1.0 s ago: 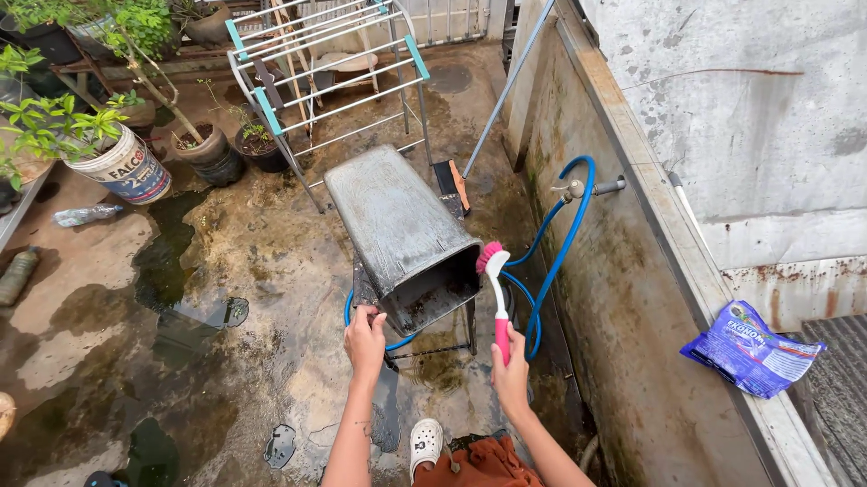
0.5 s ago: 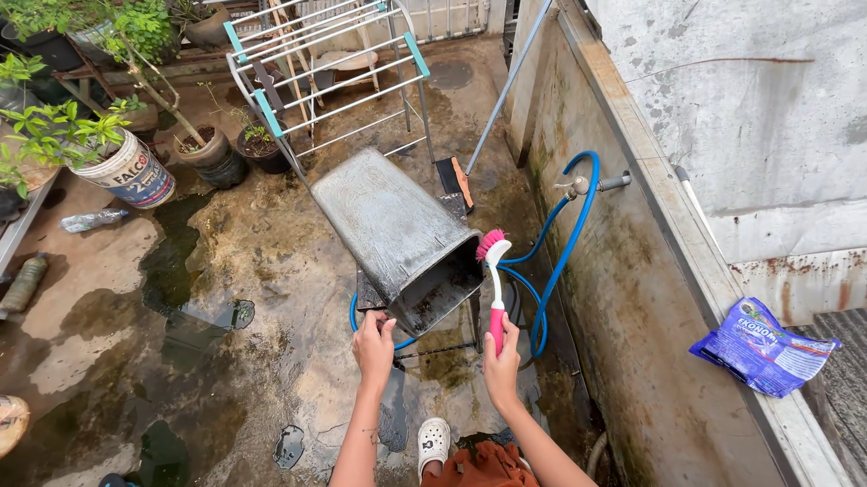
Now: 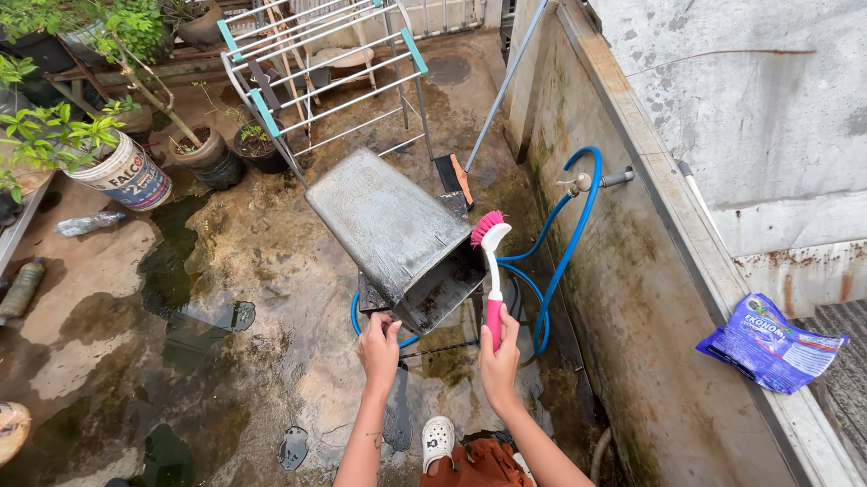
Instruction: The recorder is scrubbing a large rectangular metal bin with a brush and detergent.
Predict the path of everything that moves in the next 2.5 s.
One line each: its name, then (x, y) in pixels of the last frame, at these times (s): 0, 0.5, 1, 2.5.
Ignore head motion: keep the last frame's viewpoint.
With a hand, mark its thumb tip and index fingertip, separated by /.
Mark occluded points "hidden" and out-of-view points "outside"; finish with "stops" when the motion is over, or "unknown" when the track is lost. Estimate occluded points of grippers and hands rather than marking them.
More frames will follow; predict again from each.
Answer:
pink and white scrub brush: (493, 272) (492, 285) (488, 296) (447, 252)
right hand: (486, 328)/(501, 306) (483, 329)/(496, 313) (482, 328)/(492, 317) (461, 306)/(471, 281)

